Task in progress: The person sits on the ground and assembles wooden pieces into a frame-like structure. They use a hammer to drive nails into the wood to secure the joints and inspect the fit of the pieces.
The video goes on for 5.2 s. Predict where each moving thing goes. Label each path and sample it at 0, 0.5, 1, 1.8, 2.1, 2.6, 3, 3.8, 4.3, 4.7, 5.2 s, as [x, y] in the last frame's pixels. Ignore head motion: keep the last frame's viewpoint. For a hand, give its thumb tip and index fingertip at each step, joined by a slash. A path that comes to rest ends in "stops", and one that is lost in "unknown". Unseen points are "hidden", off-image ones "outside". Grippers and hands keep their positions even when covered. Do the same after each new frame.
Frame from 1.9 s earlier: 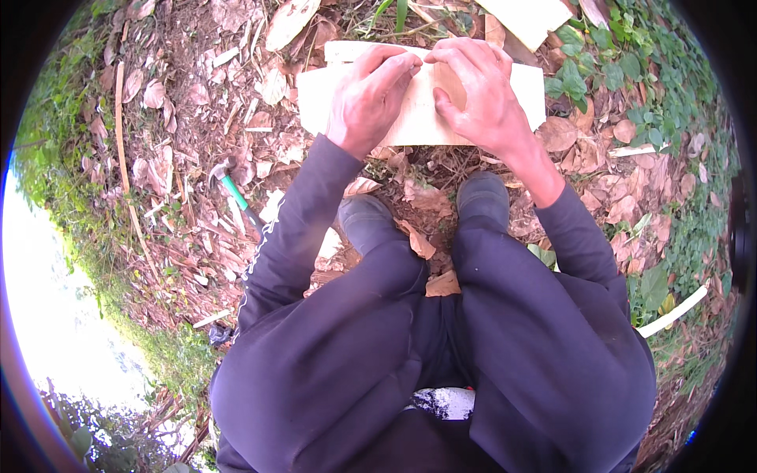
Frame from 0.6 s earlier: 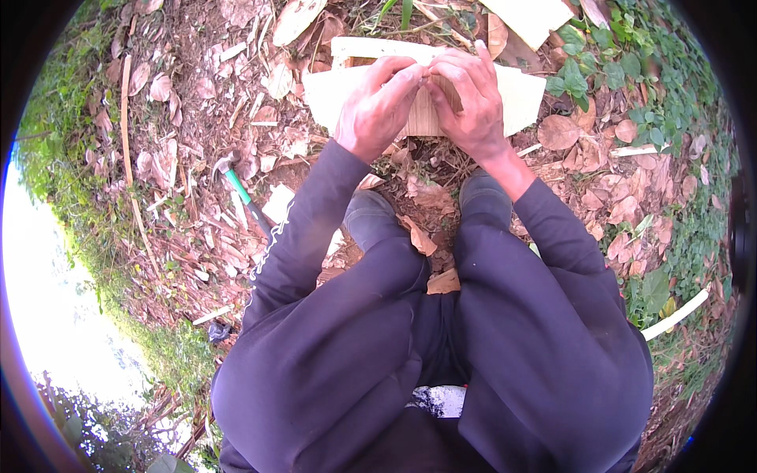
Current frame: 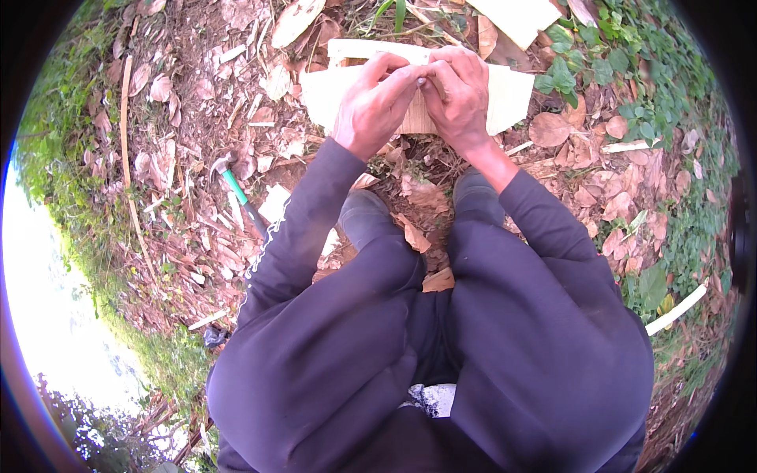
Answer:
left hand: [417, 86]/[423, 71] [414, 126]/[401, 54] [415, 126]/[401, 58] [414, 133]/[399, 58] [416, 131]/[400, 58] [416, 133]/[400, 60] [423, 144]/[392, 58] [395, 136]/[392, 67] stops
right hand: [420, 78]/[424, 69] [422, 77]/[424, 69] [416, 75]/[417, 68] [414, 67]/[418, 61] [481, 49]/[473, 47] [498, 71]/[495, 56] [498, 69]/[491, 58] [499, 71]/[495, 60] [500, 69]/[495, 59] [499, 67]/[496, 60] [495, 62]/[500, 65]

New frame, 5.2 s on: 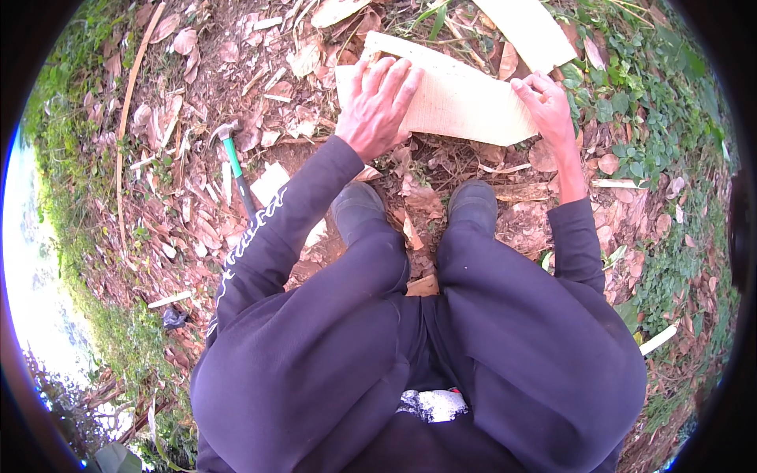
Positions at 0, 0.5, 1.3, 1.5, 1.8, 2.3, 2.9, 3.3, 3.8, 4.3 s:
pale wooden panel with tapered ends: [440, 102] [440, 101] [441, 103] [441, 103] [438, 101] [444, 105] [458, 136] [467, 132] [474, 132] [476, 121]
left hand: [406, 132]/[418, 70] [405, 128]/[417, 71] [406, 128]/[418, 73] [405, 128]/[418, 72] [417, 128]/[420, 69] [402, 90]/[387, 74] [401, 119]/[392, 103] [408, 119]/[398, 106] [412, 122]/[405, 109] [359, 103]/[353, 108]
right hand: [511, 86]/[515, 89] [513, 96]/[515, 94] [515, 100]/[513, 97] [514, 100]/[512, 98] [516, 97]/[513, 95] [522, 101]/[522, 97] [532, 111]/[533, 113] [537, 106]/[532, 103] [543, 107]/[539, 103] [542, 105]/[539, 100]

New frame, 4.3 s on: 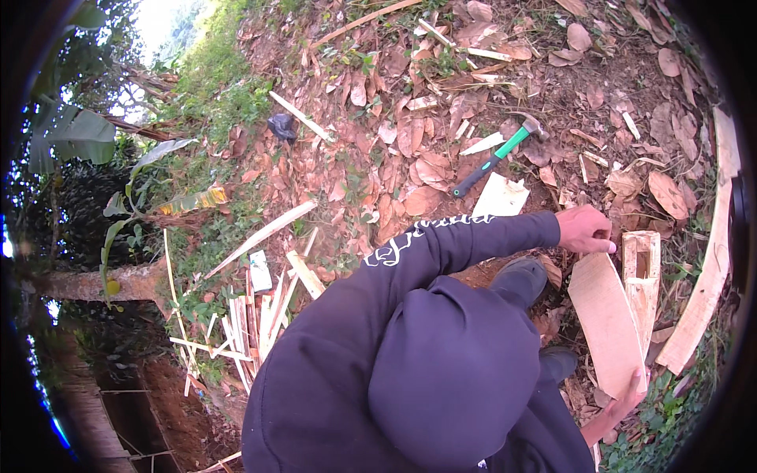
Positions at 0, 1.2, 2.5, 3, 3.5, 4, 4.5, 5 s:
pale wooden panel with tapered ends: [608, 324] hidden [669, 400] [617, 444] [619, 375] [629, 366] [620, 329] [614, 340]
long narrow wooden stick: [302, 117] [289, 126] [280, 37] hidden hidden [710, 323] [692, 302] [681, 320]
left hand: [608, 250]/[597, 239] [331, 153]/[324, 150] [288, 50]/[297, 46] unknown

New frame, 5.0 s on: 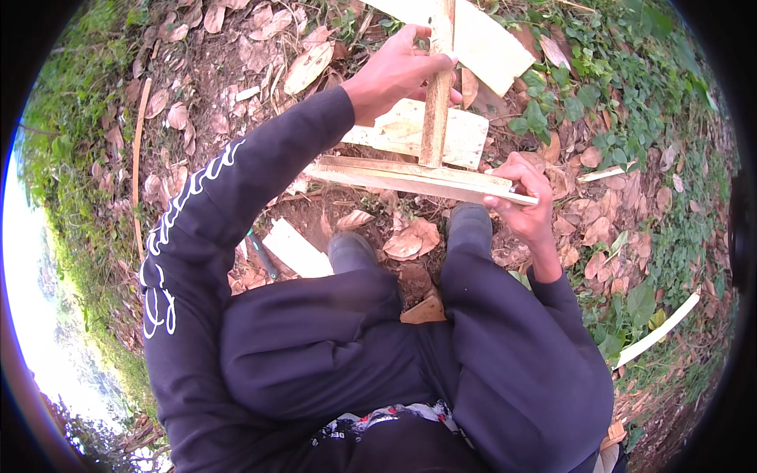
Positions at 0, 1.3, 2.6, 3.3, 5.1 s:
pale wooden panel with tapered ends: [420, 181] [419, 219] [414, 160] [407, 155] [407, 153]
long narrow wooden stick: [441, 65] [501, 56] stops
left hand: [453, 65]/[432, 37] [388, 214]/[382, 189] [395, 144]/[385, 131] [394, 133]/[387, 118] [392, 143]/[387, 123]
right hand: [479, 201]/[493, 178] [489, 204]/[491, 195] [485, 142]/[480, 129] [431, 156]/[433, 145] [435, 163]/[423, 141]

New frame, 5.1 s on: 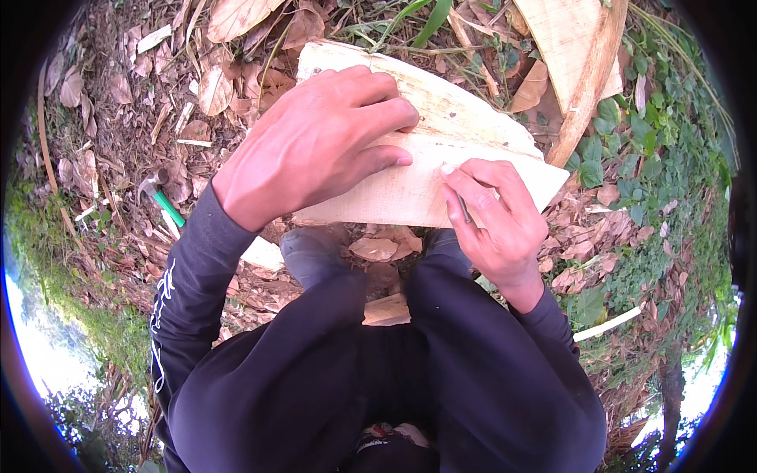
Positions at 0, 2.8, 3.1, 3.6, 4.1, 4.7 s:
pale wooden panel with tapered ends: [420, 180] hidden [416, 181] [409, 166] stops
small metal nail: [450, 180] [450, 157] [450, 158] [447, 149] [462, 138] [453, 128]
right hand: [454, 198]/[452, 174] [453, 173]/[457, 160] [450, 169]/[451, 155] [448, 158]/[448, 144] [462, 142]/[460, 131] [451, 138]/[451, 124]

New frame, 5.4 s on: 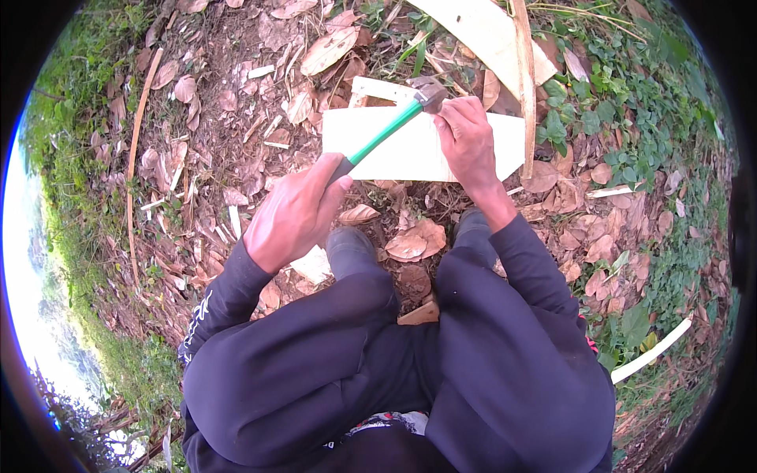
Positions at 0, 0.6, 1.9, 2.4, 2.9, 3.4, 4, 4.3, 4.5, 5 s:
claw hammer with green and black handle: [365, 150] [370, 158] [366, 142] [364, 143] [358, 148] [356, 152] [368, 126] [412, 168] stops
left hand: [343, 186]/[339, 162] [352, 188]/[350, 164] [350, 182]/[344, 154] [348, 182]/[339, 160] [353, 182]/[341, 165] [348, 182]/[337, 167] [387, 175]/[359, 127] [394, 188]/[375, 160] [395, 188]/[370, 165] [391, 186]/[379, 157]
right hand: [436, 120]/[435, 113] [436, 119]/[436, 114] [435, 115]/[438, 112] [437, 118]/[439, 101] [452, 127]/[450, 113] [455, 118]/[450, 114] [450, 119]/[449, 114] [449, 127]/[453, 115] [447, 139]/[453, 111] [446, 188]/[450, 109]

